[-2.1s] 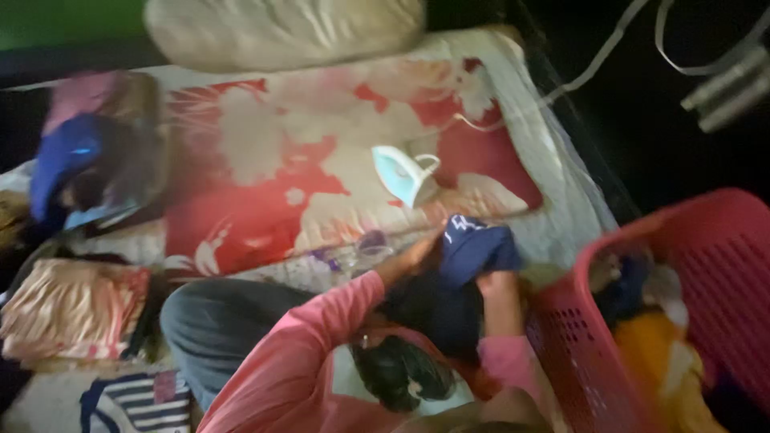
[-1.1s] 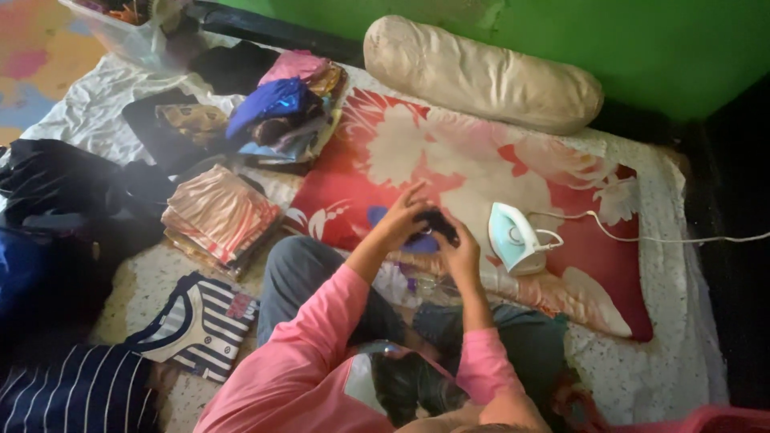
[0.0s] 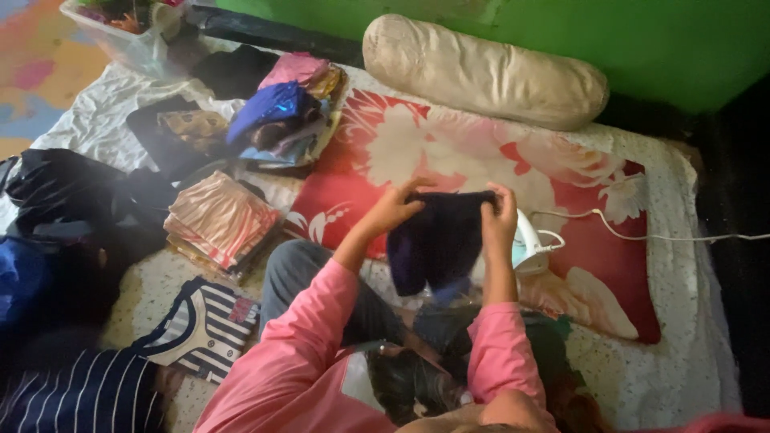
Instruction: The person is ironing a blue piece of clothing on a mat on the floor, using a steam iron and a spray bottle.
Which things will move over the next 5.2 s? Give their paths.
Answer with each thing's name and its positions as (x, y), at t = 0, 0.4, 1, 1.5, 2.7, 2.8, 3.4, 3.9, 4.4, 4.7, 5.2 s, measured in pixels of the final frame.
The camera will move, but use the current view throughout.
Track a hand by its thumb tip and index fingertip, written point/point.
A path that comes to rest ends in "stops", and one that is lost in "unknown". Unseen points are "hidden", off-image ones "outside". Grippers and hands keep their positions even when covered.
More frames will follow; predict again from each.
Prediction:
navy blue shorts: (438, 238) (434, 221) (418, 245) (448, 201) (496, 178) (511, 161) (450, 211) (443, 226) (441, 228) (441, 232) (437, 243)
white and light blue steam iron: (525, 244) (525, 244) (511, 235) (529, 234) (544, 267) stops
left hand: (421, 205)/(431, 182) (427, 219)/(424, 185) (420, 209)/(416, 203) (444, 187)/(443, 173) (476, 142)/(482, 143) (483, 129)/(487, 120) (403, 224)/(402, 197) (406, 221)/(411, 213) (403, 235)/(396, 211) (398, 235)/(394, 213) (398, 249)/(394, 218)
right hand: (487, 202)/(492, 184) (458, 214)/(464, 207) (517, 223)/(528, 215) (534, 227)/(539, 218) (537, 228)/(547, 210) (555, 219)/(567, 197) (482, 268)/(472, 257) (477, 245)/(472, 240) (468, 216)/(478, 210) (475, 229)/(480, 222) (459, 207)/(467, 208)

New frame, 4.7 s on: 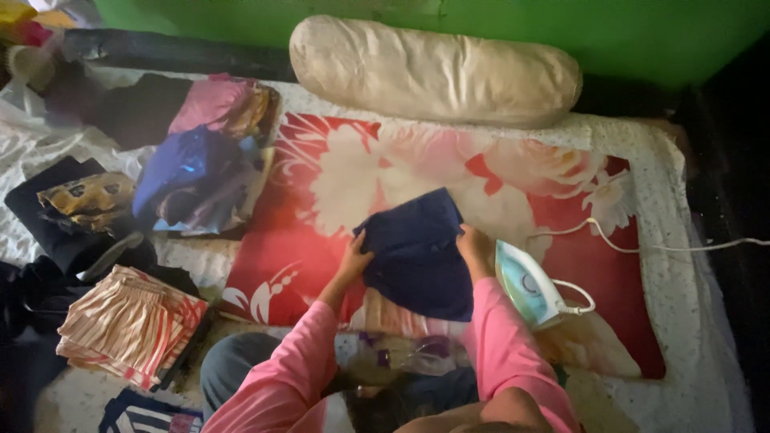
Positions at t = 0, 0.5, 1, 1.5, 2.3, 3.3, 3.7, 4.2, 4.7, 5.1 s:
navy blue shorts: (419, 254) (414, 269) (417, 266) (414, 273) (400, 290) stops
clear spray bottle with purple and white nozzle: (416, 356) (416, 356) (416, 356) (416, 356) (405, 391) (395, 398) (409, 392) (420, 380) (422, 377) (400, 388)
left hand: (374, 252)/(366, 227) (374, 272)/(365, 238) (371, 274)/(360, 238) (373, 273)/(354, 240) (375, 289)/(368, 273) (384, 302)/(387, 271) stops
right hand: (458, 234)/(462, 225) (438, 209)/(446, 207) (443, 205)/(448, 202) (455, 217)/(465, 203) (405, 355)/(407, 331) (410, 315)/(415, 305) (434, 319)/(443, 307) (446, 318)/(455, 310) (453, 323)/(454, 320) (417, 325)/(422, 310)

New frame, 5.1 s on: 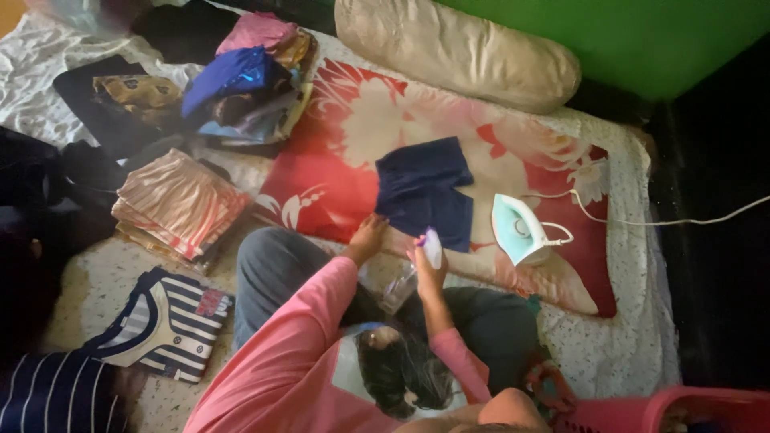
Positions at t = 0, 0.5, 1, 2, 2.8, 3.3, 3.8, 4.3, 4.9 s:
white and light blue steam iron: (521, 231) (521, 231) (521, 231) (521, 231) (521, 231) (521, 231) (500, 234) (425, 229) (461, 234)
clear spray bottle with purple and white nozzle: (408, 277) (411, 271) (423, 272) (408, 251) (391, 258) (410, 270) stops
left hand: (385, 240)/(389, 218) (383, 243)/(388, 224) (385, 245)/(387, 221) (376, 231)/(386, 223) (367, 223)/(364, 221) (369, 220)/(369, 225) (370, 220)/(364, 228) (367, 208)/(367, 218) (370, 206)/(371, 216)
right hand: (419, 244)/(423, 235) (428, 234)/(437, 225) (442, 242)/(457, 232) (396, 248)/(412, 230) (382, 274)/(393, 243) (480, 238)/(485, 226) (499, 234)/(512, 225) (405, 232)/(421, 225) (440, 230)/(455, 229)

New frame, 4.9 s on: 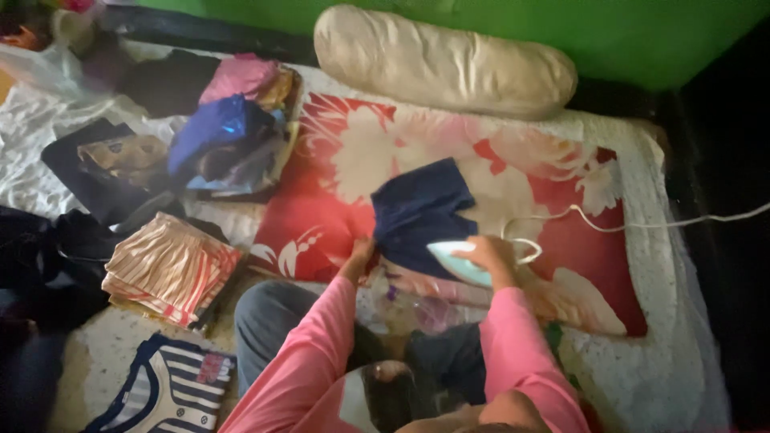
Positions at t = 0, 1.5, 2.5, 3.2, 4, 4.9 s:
white and light blue steam iron: (469, 262) (423, 252) (429, 252) (431, 259) (472, 264) (472, 244)
right hand: (450, 251)/(466, 248) (405, 242)/(423, 239) (408, 246)/(426, 240) (412, 261)/(425, 248) (451, 255)/(470, 249) (457, 225)/(478, 230)

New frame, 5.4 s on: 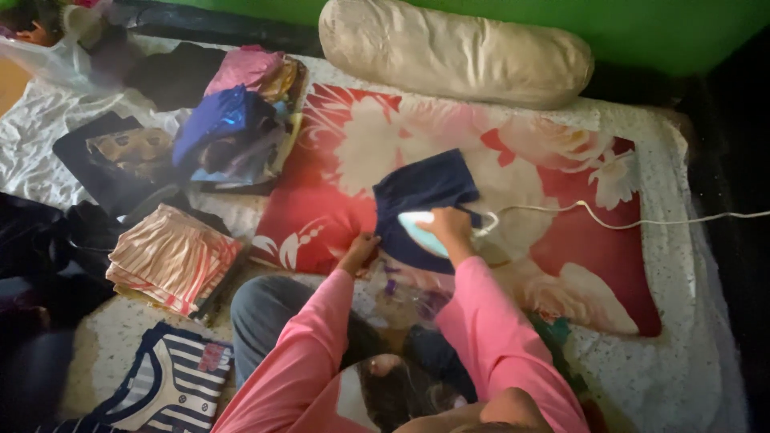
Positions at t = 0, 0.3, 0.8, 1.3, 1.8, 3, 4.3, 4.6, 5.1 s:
navy blue shorts: (423, 204) (423, 204) (423, 204) (423, 204) (423, 204) (434, 207) (420, 252) (409, 236) (409, 236)
white and light blue steam iron: (433, 232) (492, 239) (444, 249) (445, 237) (483, 238) (534, 250) (496, 239) (428, 259) (401, 235)
left hand: (381, 236)/(380, 245) (383, 235)/(382, 246) (385, 235)/(384, 241) (388, 235)/(387, 241) (388, 235)/(387, 242) (391, 224)/(387, 230) (390, 222)/(386, 228) stops
right hand: (414, 227)/(432, 219) (482, 216)/(503, 230) (427, 244)/(444, 237) (428, 228)/(446, 220) (469, 224)/(492, 229) (474, 267)/(474, 261) (498, 239)/(509, 232) (416, 243)/(432, 236) (389, 219)/(408, 220)

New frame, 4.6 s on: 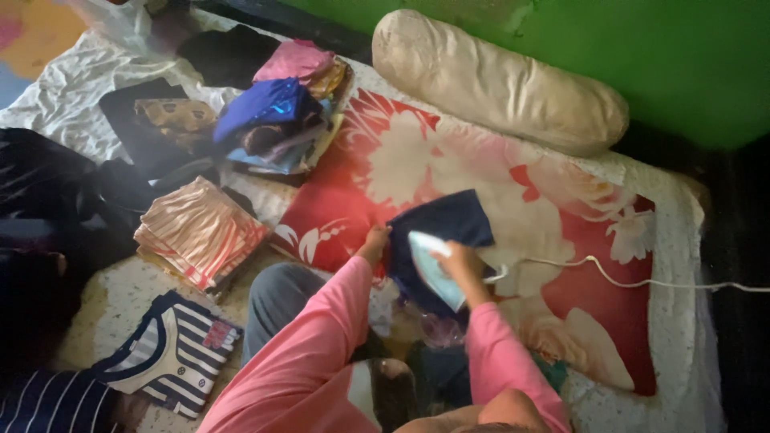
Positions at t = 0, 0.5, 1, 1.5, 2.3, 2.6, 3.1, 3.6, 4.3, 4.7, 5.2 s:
white and light blue steam iron: (439, 269) (418, 241) (435, 270) (421, 237) (455, 234) (438, 243) (452, 231) (436, 240) (445, 242) (465, 227) (451, 242)
left hand: (394, 222)/(392, 228) (396, 227)/(394, 230) (402, 230)/(399, 235) (397, 233)/(391, 231) (393, 235)/(393, 234) (394, 234)/(394, 235) (392, 236)/(393, 240) (390, 234)/(393, 238) (393, 239)/(395, 241) stops
right hand: (431, 252)/(445, 248) (409, 223)/(426, 228) (422, 256)/(437, 257) (414, 219)/(430, 224) (450, 213)/(466, 221) (427, 226)/(441, 228) (447, 211)/(463, 219) (426, 226)/(442, 230) (437, 223)/(452, 227) (461, 208)/(476, 216) (442, 225)/(458, 228)

